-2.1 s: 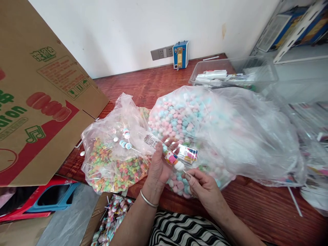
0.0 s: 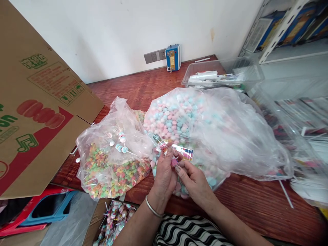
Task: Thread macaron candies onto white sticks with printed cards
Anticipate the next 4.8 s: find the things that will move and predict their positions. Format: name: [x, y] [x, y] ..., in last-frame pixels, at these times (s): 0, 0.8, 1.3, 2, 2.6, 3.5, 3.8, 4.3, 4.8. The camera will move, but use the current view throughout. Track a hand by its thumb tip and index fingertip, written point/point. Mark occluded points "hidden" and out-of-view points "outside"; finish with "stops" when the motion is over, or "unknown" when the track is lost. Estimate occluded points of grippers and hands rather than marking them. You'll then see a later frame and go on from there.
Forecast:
macaron candy skewer: [168, 152] [165, 147] [168, 145] [179, 151] [189, 172] [201, 185] [199, 180] [200, 178] [191, 166]
clear printed candy wrapper: [163, 148] [162, 145] [166, 142] [178, 148] [189, 170] [203, 184] [202, 179] [203, 177] [192, 162]
gold twist tie: hidden hidden hidden hidden hidden hidden [189, 185] [189, 184] [195, 181]
left hand: [174, 148]/[173, 144] [172, 155]/[175, 152] [177, 159]/[179, 156] [184, 166]/[184, 162] [199, 191]/[196, 188] [189, 190]/[194, 187] [184, 188]/[189, 180] [184, 186]/[189, 181] [192, 183]/[189, 181]
right hand: [177, 166]/[176, 172] [179, 166]/[174, 169] [179, 160]/[180, 172] [189, 172]/[186, 178] [263, 192]/[257, 184] [201, 193]/[198, 199] [191, 196]/[191, 203] [192, 194]/[190, 200] [195, 182]/[195, 180]

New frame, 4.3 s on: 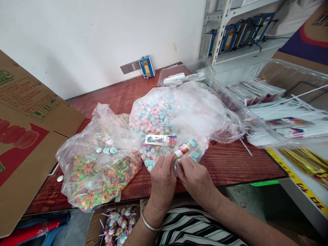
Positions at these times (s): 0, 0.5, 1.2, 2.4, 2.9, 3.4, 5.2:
macaron candy skewer: [183, 150] [174, 143] [176, 142] [145, 173] hidden hidden hidden
clear printed candy wrapper: [185, 148] [174, 139] [177, 138] [145, 172] hidden hidden hidden
left hand: [172, 161]/[176, 156] [177, 154]/[176, 156] [173, 156]/[174, 154] [146, 182]/[138, 164] outside outside [115, 226]/[112, 213]
right hand: [178, 163]/[179, 171] [180, 155]/[180, 154] [176, 155]/[177, 157] unknown

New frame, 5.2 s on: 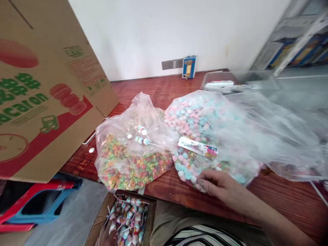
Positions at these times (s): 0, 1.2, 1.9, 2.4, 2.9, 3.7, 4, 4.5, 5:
clear printed candy wrapper: [197, 147] [203, 150] [199, 159] [184, 158] [169, 157] [171, 158] [164, 159] [140, 144] [125, 135]
left hand: [130, 214]/[129, 201] [209, 147]/[206, 145] [203, 151]/[198, 153] [183, 150]/[181, 154] [167, 152]/[170, 156] [175, 155]/[171, 155] [167, 151]/[167, 153] unknown
right hand: [200, 179]/[202, 189] [225, 150]/[219, 144] [212, 158]/[206, 157] [205, 152]/[204, 168] [180, 158]/[180, 152] [179, 155]/[182, 162] [178, 162]/[184, 168] [159, 148]/[160, 150] [159, 149]/[159, 154]

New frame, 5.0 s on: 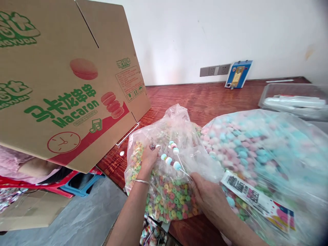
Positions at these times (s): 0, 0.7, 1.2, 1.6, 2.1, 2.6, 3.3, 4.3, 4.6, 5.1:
macaron candy skewer: [173, 163] [208, 179] [211, 181] [214, 185] [220, 195] [229, 187] [245, 179] outside [306, 215] [269, 189]
clear printed candy wrapper: [153, 147] [175, 167] [188, 174] [189, 175] [196, 181] [195, 176] [218, 189] outside [273, 239] [232, 207]
left hand: [160, 146]/[159, 146] [181, 164]/[182, 162] [196, 167]/[196, 166] [203, 169]/[202, 166] [213, 178]/[209, 174] [203, 171]/[208, 166] [215, 180]/[220, 169] unknown
right hand: [192, 180]/[192, 186] [241, 219]/[229, 216] [247, 225]/[233, 224] [249, 233]/[239, 230] [255, 244]/outside [248, 224]/[236, 225] [250, 217]/[241, 209] outside outside/[283, 241] [276, 226]/[263, 223]

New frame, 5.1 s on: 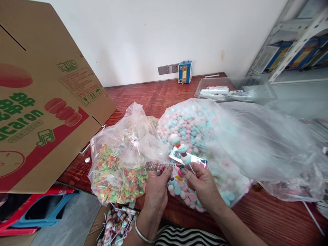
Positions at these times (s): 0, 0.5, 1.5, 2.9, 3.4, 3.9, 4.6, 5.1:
macaron candy skewer: [182, 150] [180, 152] [183, 164] [188, 173] [188, 173] [193, 174] [190, 178] [188, 171]
clear printed candy wrapper: [163, 168] [165, 169] [160, 166] [152, 164] [154, 161] [161, 157] [171, 151] [171, 149]
left hand: [171, 165]/[170, 167] [175, 166]/[171, 164] [152, 157]/[158, 164] [158, 158]/[156, 163] [163, 156]/[160, 158] unknown
right hand: [182, 169]/[181, 171] [180, 169]/[179, 173] [191, 181]/[189, 191] [206, 193]/[203, 185] [214, 193]/[206, 183] [219, 196]/[211, 186] [213, 197]/[209, 194] [203, 187]/[201, 195]

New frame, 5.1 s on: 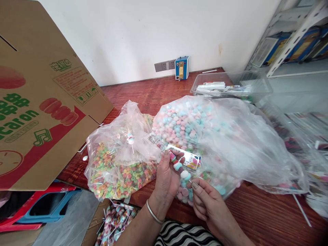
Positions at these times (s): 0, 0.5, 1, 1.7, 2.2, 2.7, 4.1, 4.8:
macaron candy skewer: [179, 167] [182, 163] [182, 163] [183, 161] [182, 160] [183, 159] [189, 160] [191, 160]
clear printed candy wrapper: [162, 146] [167, 148] [170, 148] [173, 150] [175, 149] [173, 149] [176, 144] [179, 145]
left hand: [169, 150]/[173, 152] [167, 143]/[170, 141] [172, 146]/[180, 148] [177, 147]/[183, 152] [175, 144]/[178, 145] [178, 143]/[181, 148] [180, 147]/[186, 149] [185, 150]/[190, 150]
right hand: [193, 182]/[191, 190] [195, 182]/[190, 182] [194, 175]/[190, 183] [193, 176]/[190, 177] [194, 175]/[190, 184] [194, 179]/[192, 182] [203, 175]/[200, 183] [203, 180]/[199, 179]

